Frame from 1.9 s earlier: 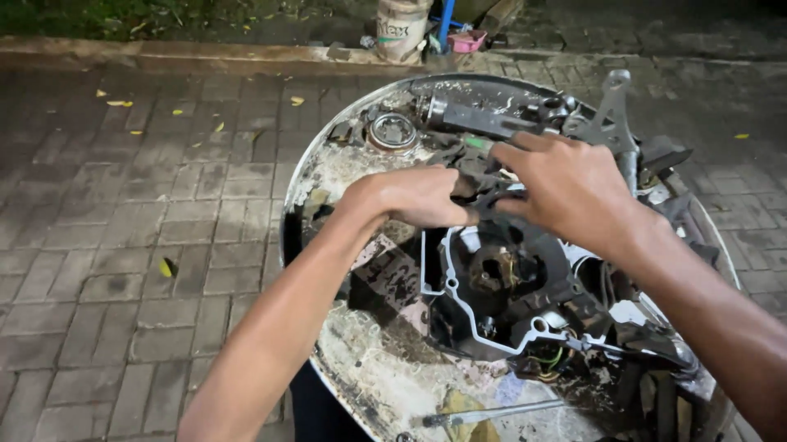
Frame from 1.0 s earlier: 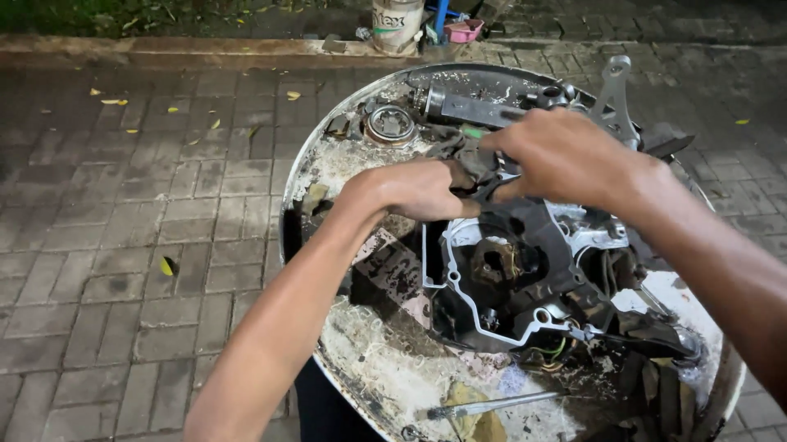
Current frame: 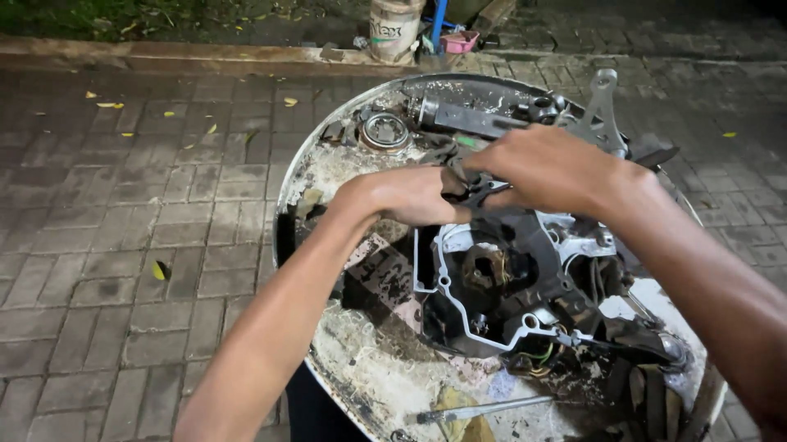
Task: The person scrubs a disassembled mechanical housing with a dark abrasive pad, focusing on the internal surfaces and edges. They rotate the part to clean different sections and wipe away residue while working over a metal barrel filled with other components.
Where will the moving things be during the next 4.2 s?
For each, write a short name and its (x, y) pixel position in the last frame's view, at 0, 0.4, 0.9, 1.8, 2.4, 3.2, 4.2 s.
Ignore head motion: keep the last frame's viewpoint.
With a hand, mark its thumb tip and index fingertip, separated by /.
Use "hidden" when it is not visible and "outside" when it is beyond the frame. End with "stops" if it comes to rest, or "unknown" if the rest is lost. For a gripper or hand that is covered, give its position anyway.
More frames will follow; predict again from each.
dark abrasive pad: (477, 187) (479, 186) (473, 200) (531, 151) (499, 205) (487, 207) (493, 203)
left hand: (467, 220)/(447, 217) (470, 214)/(441, 215) (458, 219)/(424, 217) (456, 215)/(437, 218) (465, 217)/(460, 217) (461, 214)/(461, 218) (465, 217)/(446, 222)
right hand: (495, 205)/(484, 177) (499, 196)/(488, 172) (498, 210)/(486, 179) (529, 156)/(528, 158) (512, 218)/(515, 209) (527, 202)/(519, 213) (519, 206)/(521, 205)

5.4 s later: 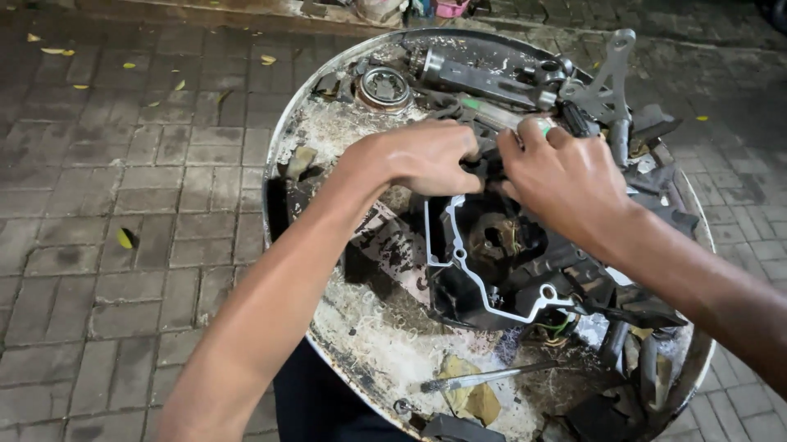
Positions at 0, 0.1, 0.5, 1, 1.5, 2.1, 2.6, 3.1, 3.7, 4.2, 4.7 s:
black engine housing with silver edges: (520, 252) (519, 249) (519, 249) (515, 249) (512, 250) (509, 250) (509, 248) (508, 245) (507, 245) (510, 246) (501, 245)
dark abrasive pad: (494, 168) (491, 168) (491, 165) (487, 166) (484, 165) (482, 173) (481, 169) (479, 165) (479, 156) (540, 95) (505, 162)
left hand: (485, 182)/(455, 186) (484, 185)/(446, 187) (478, 189)/(440, 187) (476, 183)/(434, 184) (474, 179)/(442, 182) (478, 180)/(445, 183) (479, 178)/(443, 178) (477, 177)/(444, 181) (463, 177)/(433, 175) (484, 178)/(439, 184) (483, 200)/(479, 160)
right hand: (520, 185)/(520, 136) (519, 181)/(519, 141) (516, 181)/(519, 141) (514, 180)/(510, 143) (506, 178)/(498, 142) (507, 186)/(498, 155) (506, 180)/(496, 150) (505, 158)/(500, 146) (504, 163)/(501, 158) (542, 138)/(537, 94) (507, 182)/(508, 168)

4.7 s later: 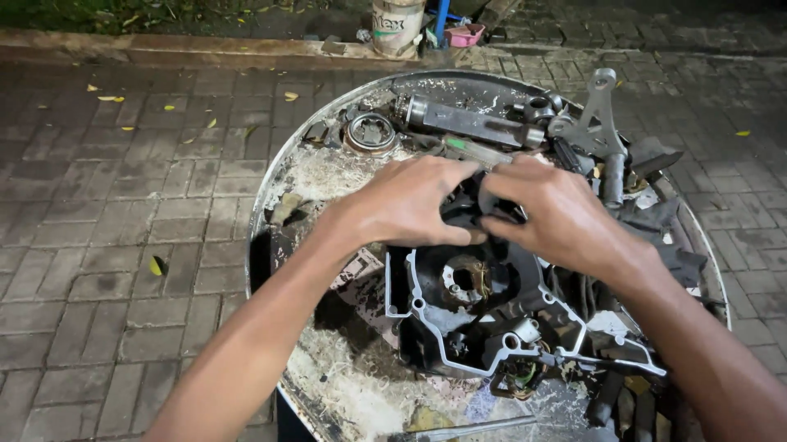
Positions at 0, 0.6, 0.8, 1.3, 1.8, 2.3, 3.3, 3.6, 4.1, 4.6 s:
dark abrasive pad: (492, 203) (493, 204) (492, 200) (502, 209) (551, 171) (544, 174) (529, 178) (524, 178) (524, 177) (519, 172)
left hand: (468, 243)/(464, 202) (489, 239)/(494, 171) (483, 232)/(489, 179) (450, 223)/(461, 205) (473, 202)/(481, 190) (454, 216)/(485, 196) (483, 221)/(476, 204) (473, 212)/(461, 199) (472, 213)/(473, 195) (476, 206)/(477, 190)
right hand: (495, 222)/(494, 209) (483, 220)/(483, 201) (496, 213)/(494, 201) (512, 232)/(496, 190) (550, 195)/(545, 159) (543, 204)/(537, 170) (532, 205)/(531, 161) (528, 206)/(525, 169) stops

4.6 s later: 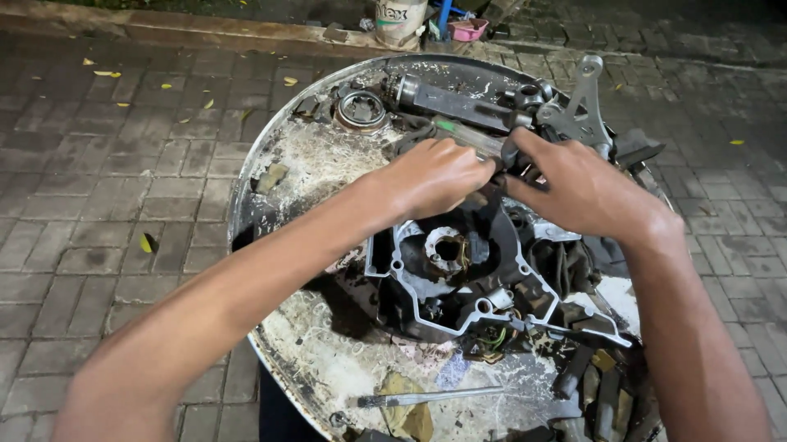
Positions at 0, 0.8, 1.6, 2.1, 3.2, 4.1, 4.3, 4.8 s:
dark abrasive pad: (512, 155) (510, 158) (510, 155) (511, 160) (509, 162) (504, 163) (497, 167) (490, 167)
left hand: (468, 189)/(470, 174) (451, 185)/(476, 175) (457, 184)/(480, 168) (441, 184)/(476, 176) (459, 187)/(474, 177) (470, 213)/(470, 181) (432, 196)/(456, 185) (453, 209)/(465, 191)
right hand: (519, 185)/(521, 152) (508, 185)/(517, 152) (512, 185)/(519, 149) (508, 182)/(513, 148) (504, 181)/(512, 171) (502, 179)/(506, 169) (496, 183)/(503, 174) (494, 184)/(499, 170)

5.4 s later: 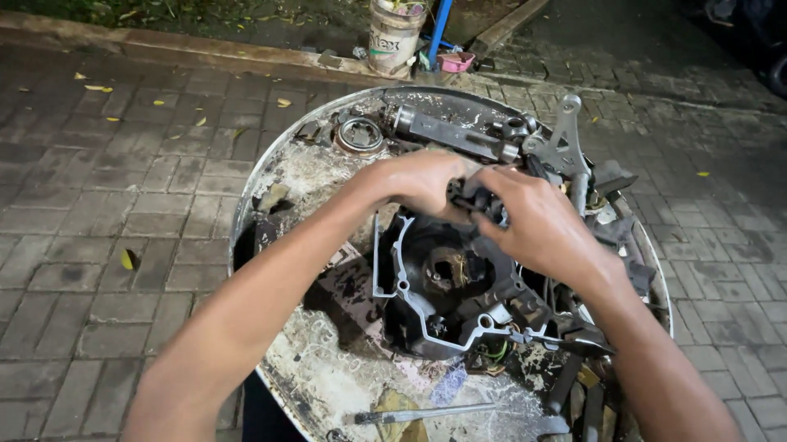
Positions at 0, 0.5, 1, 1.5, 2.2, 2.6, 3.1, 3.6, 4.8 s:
black engine housing with silver edges: (471, 279) (474, 276) (474, 275) (476, 275) (482, 276) (482, 276) (484, 282) (489, 289) (486, 295)
dark abrasive pad: (477, 198) (504, 181) (492, 207) (486, 214) (491, 209) (464, 213) (481, 210) (487, 215) (473, 208)
left hand: (478, 231)/(459, 198) (468, 201)/(474, 179) (440, 191)/(464, 180) (452, 211)/(470, 168) (449, 197)/(453, 199) (442, 205)/(445, 207) (444, 207)/(451, 203) (441, 212)/(432, 211) (433, 202)/(447, 207)
right hand: (477, 222)/(475, 186) (518, 198)/(506, 180) (507, 222)/(502, 210) (483, 235)/(495, 215) (494, 213)/(497, 197) (474, 226)/(478, 215) (497, 218)/(493, 205) (488, 225)/(494, 225) (479, 212)/(481, 217)

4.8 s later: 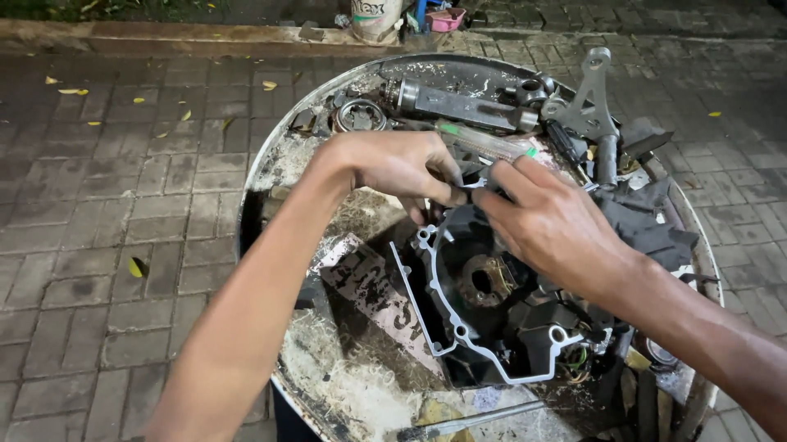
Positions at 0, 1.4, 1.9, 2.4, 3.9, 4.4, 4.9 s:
black engine housing with silver edges: (509, 293) (508, 294) (508, 294) (511, 296) (506, 294) (508, 297) (507, 312)
dark abrasive pad: (486, 199) (493, 206) (483, 207) (480, 212) (487, 204) (494, 212) (521, 211)
left hand: (443, 198)/(457, 200) (439, 225)/(446, 174) (439, 227)/(453, 179) (439, 234)/(447, 177) (437, 231)/(444, 183) (435, 231)/(443, 214) (431, 224)/(423, 234)
right hand: (493, 203)/(496, 208) (503, 220)/(490, 198) (500, 217)/(497, 204) (493, 221)/(491, 206) (489, 225)/(490, 208) (503, 220)/(500, 214) (524, 218)/(525, 217)

